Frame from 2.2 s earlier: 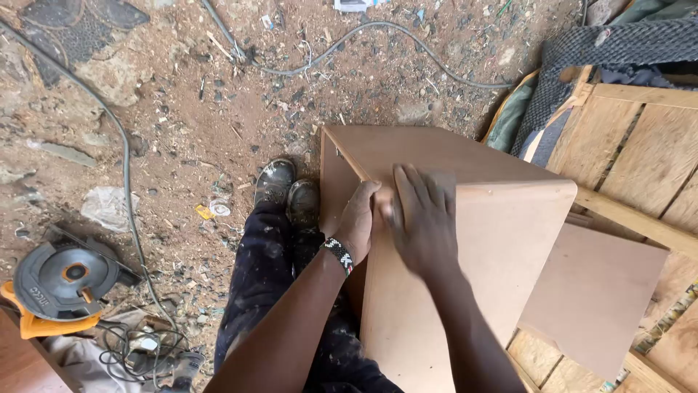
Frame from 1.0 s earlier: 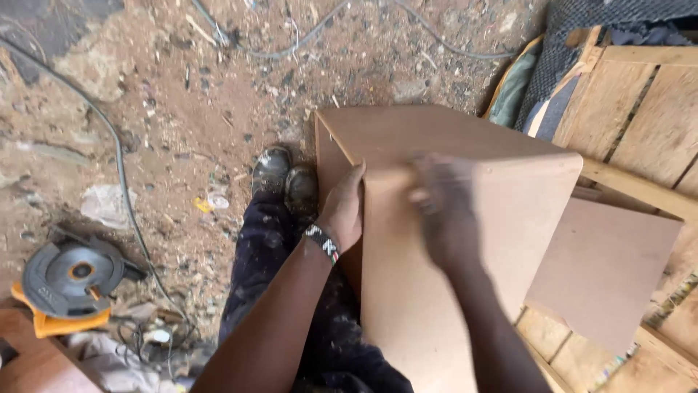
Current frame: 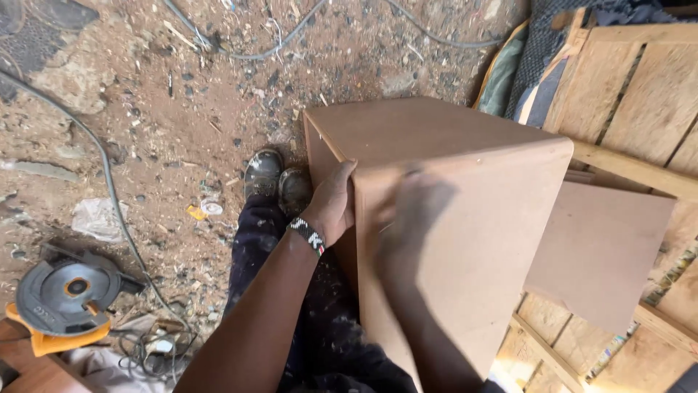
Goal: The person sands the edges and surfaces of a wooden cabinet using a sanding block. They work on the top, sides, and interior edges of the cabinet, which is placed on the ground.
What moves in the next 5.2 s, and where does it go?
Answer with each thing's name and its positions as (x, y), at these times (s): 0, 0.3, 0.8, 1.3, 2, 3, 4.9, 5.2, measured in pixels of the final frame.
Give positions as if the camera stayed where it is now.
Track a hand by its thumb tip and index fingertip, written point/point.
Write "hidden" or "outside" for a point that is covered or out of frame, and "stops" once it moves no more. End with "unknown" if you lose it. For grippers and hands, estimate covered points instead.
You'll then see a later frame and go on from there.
dark square sanding block: (423, 201) (425, 204) (401, 182) (402, 195) (487, 217) (385, 208) (496, 185) (458, 193)
left hand: (367, 157)/(369, 162) (369, 156)/(371, 158) (345, 157)/(361, 166) (318, 136)/(328, 143) (395, 166)/(374, 154) (352, 132)/(382, 157) (328, 135)/(367, 132) (335, 153)/(325, 143)
right hand: (385, 210)/(401, 180) (375, 211)/(395, 180) (351, 208)/(358, 164) (361, 224)/(372, 178) (500, 236)/(509, 219) (340, 223)/(340, 188) (431, 184)/(441, 158) (426, 197)/(416, 176)

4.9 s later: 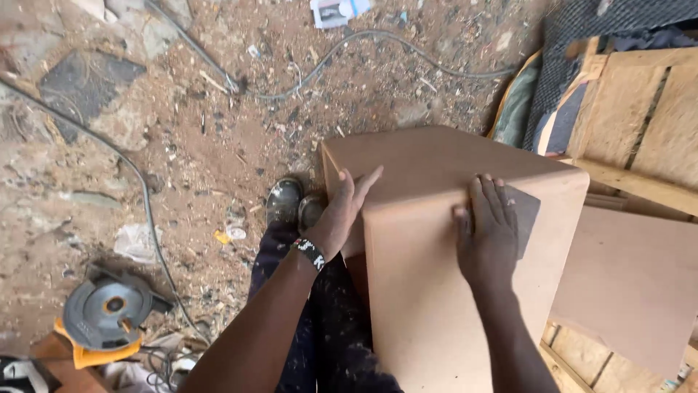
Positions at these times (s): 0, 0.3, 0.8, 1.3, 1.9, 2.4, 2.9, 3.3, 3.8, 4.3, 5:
dark square sanding block: (507, 218) (468, 226) (452, 224) (448, 219) (414, 230) (479, 253) (527, 233) (488, 228) (570, 222) (528, 208) (508, 207)
left hand: (337, 174)/(377, 167) (346, 188)/(338, 177) (352, 189)/(359, 198) (362, 194)/(375, 197) (368, 196)/(386, 210) (385, 243)/(387, 199) (412, 196)/(395, 187) (429, 178)/(408, 191) (442, 184)/(426, 189) (438, 174)/(423, 178) (445, 176)/(430, 168)
right hand: (442, 216)/(451, 190) (436, 229)/(426, 208) (430, 223)/(420, 209) (434, 229)/(416, 201) (404, 249)/(388, 219) (465, 285)/(483, 233) (505, 244)/(512, 207) (472, 245)/(471, 201) (524, 228)/(537, 195) (549, 221)/(544, 181) (488, 230)/(493, 191)

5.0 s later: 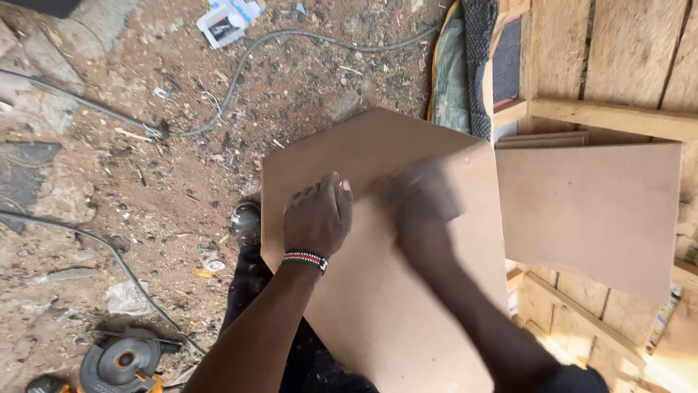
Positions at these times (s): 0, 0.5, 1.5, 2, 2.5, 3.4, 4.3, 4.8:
dark square sanding block: (426, 194) (500, 176) (470, 176) (426, 203) (417, 198) (405, 177) (424, 166) (463, 146)
left hand: (343, 188)/(334, 180) (331, 192)/(331, 179) (335, 188)/(330, 186) (445, 198)/(432, 166) (443, 220)/(425, 172) (451, 197)/(437, 149) (444, 195)/(445, 146) (486, 166)/(491, 138)
right hand: (412, 222)/(409, 181) (441, 215)/(436, 182) (494, 172)/(491, 140) (468, 223)/(451, 207) (501, 169)/(490, 168) (503, 169)/(502, 160) stops

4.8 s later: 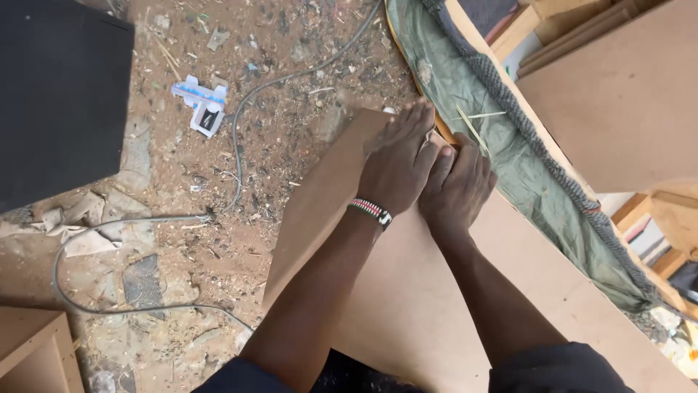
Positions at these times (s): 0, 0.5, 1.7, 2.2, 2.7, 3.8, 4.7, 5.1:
dark square sanding block: (397, 140) (395, 149) (394, 141) (397, 148) (375, 174) (315, 239) (348, 201) (411, 126)
left hand: (429, 150)/(428, 114) (434, 173)/(429, 134) (424, 176)/(429, 144) (407, 168)/(418, 145) (390, 189)/(405, 163) (343, 259)/(335, 207) (385, 200)/(371, 177) (465, 135)/(426, 88)

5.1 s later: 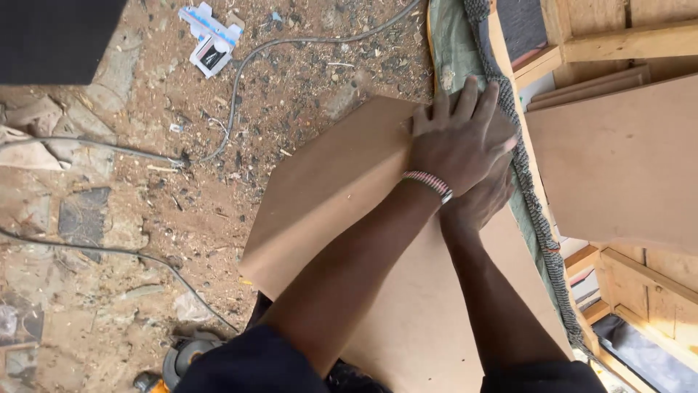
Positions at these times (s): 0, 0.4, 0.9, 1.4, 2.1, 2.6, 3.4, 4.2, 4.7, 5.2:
dark square sanding block: (453, 122) (225, 239) (165, 264) (105, 307) (288, 293) (328, 239) (313, 244) (350, 227) (378, 200) (291, 242)
left hand: (504, 147)/(482, 88) (268, 230)/(227, 188) (191, 269)/(146, 219) (142, 323)/(101, 268) (240, 311)/(242, 268) (231, 231)/(264, 221) (237, 240)/(261, 246) (248, 238)/(280, 226) (292, 271)/(295, 254) (274, 275)/(281, 258)
right hand: (484, 150)/(492, 142) (385, 175)/(403, 141) (396, 171)/(398, 139) (194, 352)/(185, 324) (283, 293)/(294, 259) (325, 254)/(301, 221) (321, 263)/(306, 229) (354, 250)/(317, 213) (379, 208)/(341, 175) (301, 258)/(266, 234)

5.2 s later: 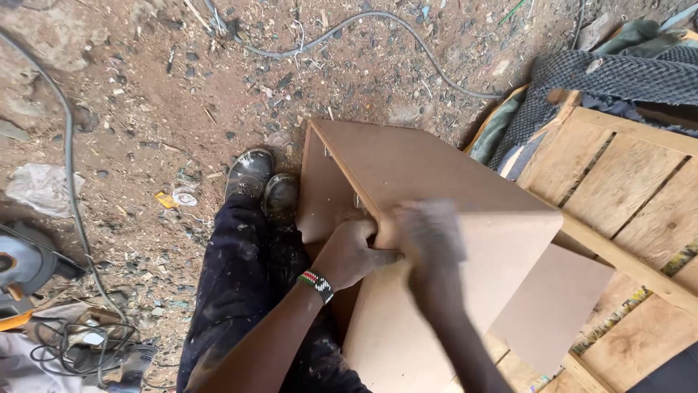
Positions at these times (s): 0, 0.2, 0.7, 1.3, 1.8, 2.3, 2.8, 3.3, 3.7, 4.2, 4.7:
dark square sanding block: (433, 231) (505, 245) (412, 229) (479, 248) (481, 253) (413, 240) (494, 244) (490, 246) (490, 249) (567, 259) (491, 237)
left hand: (399, 252)/(396, 236) (395, 252)/(363, 202) (386, 257)/(375, 197) (395, 255)/(382, 220) (395, 258)/(393, 224) (381, 267)/(365, 205) (390, 266)/(383, 201) (389, 266)/(380, 196) (383, 247)/(372, 194) (417, 261)/(432, 223) (424, 188)/(408, 205)
right hand: (427, 249)/(401, 209) (477, 247)/(470, 206) (398, 255)/(383, 212) (466, 265)/(458, 214) (474, 274)/(465, 220) (409, 268)/(385, 225) (464, 254)/(459, 210) (457, 259)/(472, 213) (459, 259)/(461, 214) (538, 279)/(562, 232) (477, 242)/(485, 218)

